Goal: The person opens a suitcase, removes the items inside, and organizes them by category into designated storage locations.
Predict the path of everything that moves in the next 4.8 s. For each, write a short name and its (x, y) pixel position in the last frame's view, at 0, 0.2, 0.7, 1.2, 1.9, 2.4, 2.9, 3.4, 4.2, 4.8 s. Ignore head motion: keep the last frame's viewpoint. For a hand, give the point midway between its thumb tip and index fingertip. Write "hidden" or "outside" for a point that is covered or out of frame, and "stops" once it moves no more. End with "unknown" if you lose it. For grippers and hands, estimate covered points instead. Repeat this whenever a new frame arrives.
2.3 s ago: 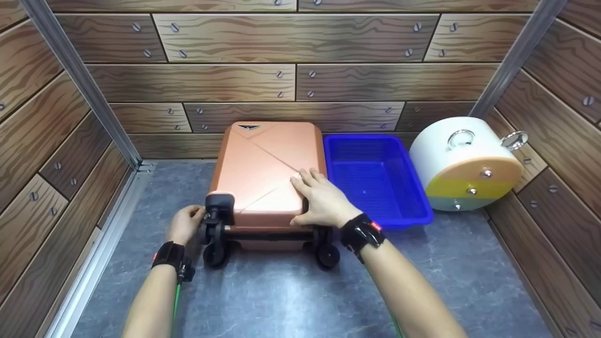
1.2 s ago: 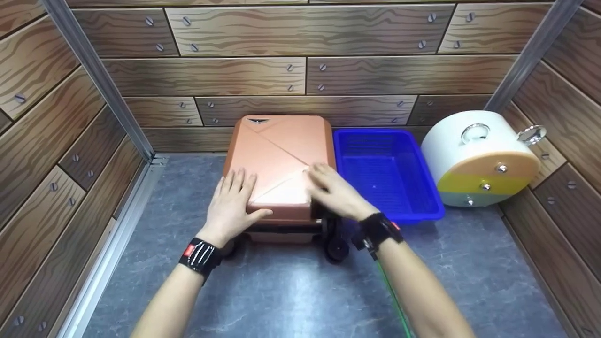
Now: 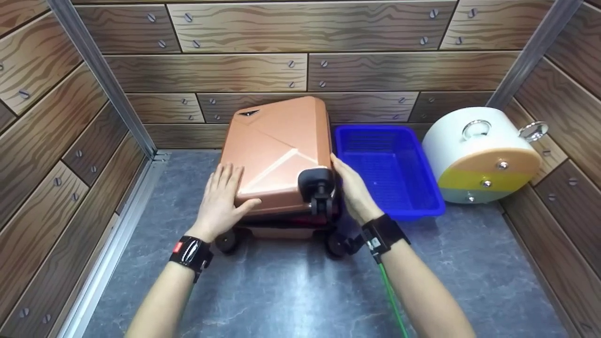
rose-gold suitcase: (279, 172) (276, 171) (270, 168) (262, 169) (238, 165) (228, 168) (224, 172) (224, 176) (224, 180) (225, 182)
left hand: (262, 186) (262, 187) (258, 200) (238, 190) (193, 181) (170, 190) (160, 199) (162, 207) (169, 213) (172, 218)
right hand: (341, 163) (341, 153) (337, 143) (325, 213) (327, 227) stops

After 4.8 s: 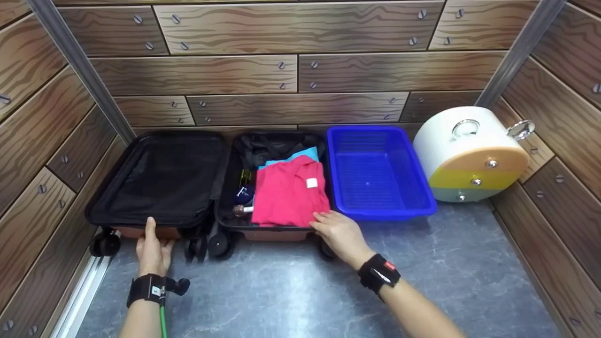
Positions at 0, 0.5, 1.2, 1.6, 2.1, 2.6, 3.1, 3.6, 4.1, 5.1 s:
left hand: (162, 223) (161, 229) (188, 193) (256, 193) (273, 199) (273, 206) (268, 207) (274, 206) (277, 203) (275, 191)
right hand: (321, 230) (321, 229) (321, 229) (321, 229) (321, 229) (320, 216) (320, 195) (328, 191) (321, 189) (317, 189)

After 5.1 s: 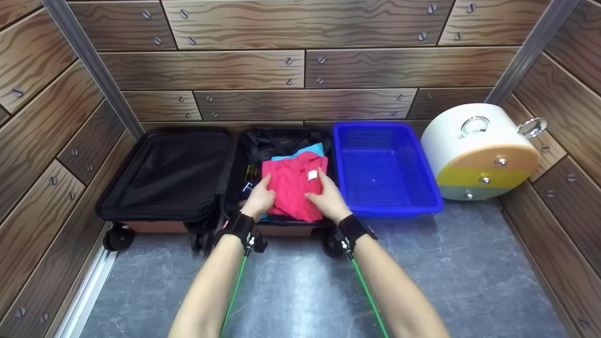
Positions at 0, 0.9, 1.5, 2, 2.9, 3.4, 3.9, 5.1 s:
folded red shirt: (295, 185) (299, 177) (330, 164) (363, 161) (369, 176) (371, 181) (379, 182) (379, 182)
plain turquoise folded garment: hidden (282, 195) (282, 195) (282, 195) (282, 195) (282, 195) (282, 195) (289, 185)
left hand: (281, 187) (288, 173) (316, 166) (352, 167) (369, 186) (347, 177) (293, 177) (274, 191)
right hand: (323, 185) (332, 178) (362, 167) (392, 164) (390, 180) (389, 179) (361, 171) (323, 192)

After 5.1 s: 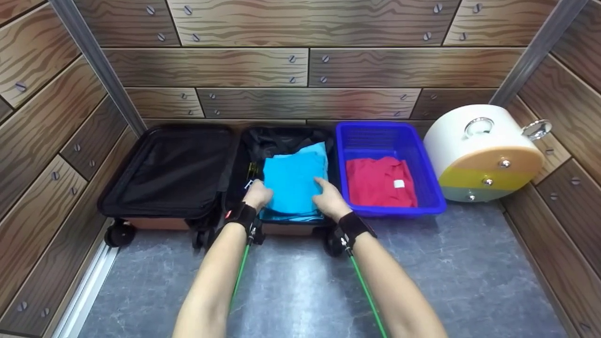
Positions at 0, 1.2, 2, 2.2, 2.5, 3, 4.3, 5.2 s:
plain turquoise folded garment: (294, 184) (295, 181) (294, 181) (295, 181) (296, 180) (301, 179) (356, 162) (374, 179)
left hand: (275, 190) (277, 191) (279, 202) (282, 202) (283, 201) (285, 181) (346, 169) (361, 181)
right hand: (325, 191) (326, 187) (325, 187) (326, 187) (329, 189) (336, 187) (391, 166) (408, 184)

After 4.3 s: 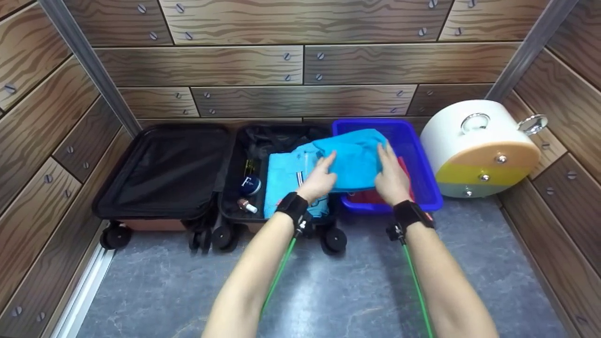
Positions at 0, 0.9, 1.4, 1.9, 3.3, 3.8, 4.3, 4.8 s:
plain turquoise folded garment: (350, 161) (368, 178) (376, 178) stops
light blue garment with striped trim: (289, 181) (289, 181) (289, 181) (289, 181) (295, 182) (292, 176) (307, 156) (344, 149)
left hand: (342, 167) (358, 179) (332, 172) (293, 181) (278, 194) (279, 183) (295, 166) (330, 163)
right hand: (388, 164) (406, 181) (394, 170) (340, 166) (322, 189) (324, 182) (339, 165) (377, 161)

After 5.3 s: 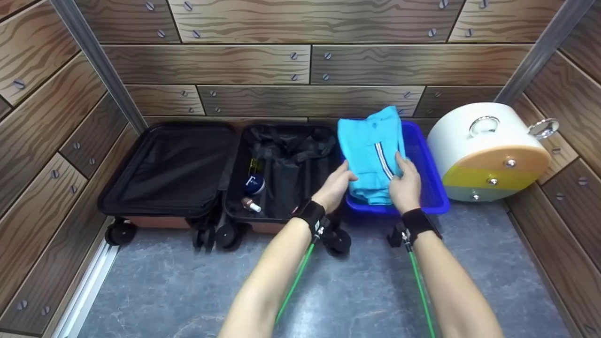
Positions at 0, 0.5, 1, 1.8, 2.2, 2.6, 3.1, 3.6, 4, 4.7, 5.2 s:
light blue garment with striped trim: (372, 156) (376, 169) (367, 170) stops
blue plastic basket: (391, 167) (391, 167) (391, 167) (384, 168) (377, 165) stops
round white organizer with colored drawers: (488, 152) (488, 152) (488, 152) (488, 152) (488, 152) (488, 152) (488, 152) (488, 152) (486, 151) (474, 150) (473, 152)
left hand: (357, 173) (362, 187) (349, 208) (297, 223) (292, 218) stops
right hand: (404, 169) (398, 180) (357, 194) (347, 196) (342, 193) (352, 185) (422, 142) (474, 124) (476, 129) stops

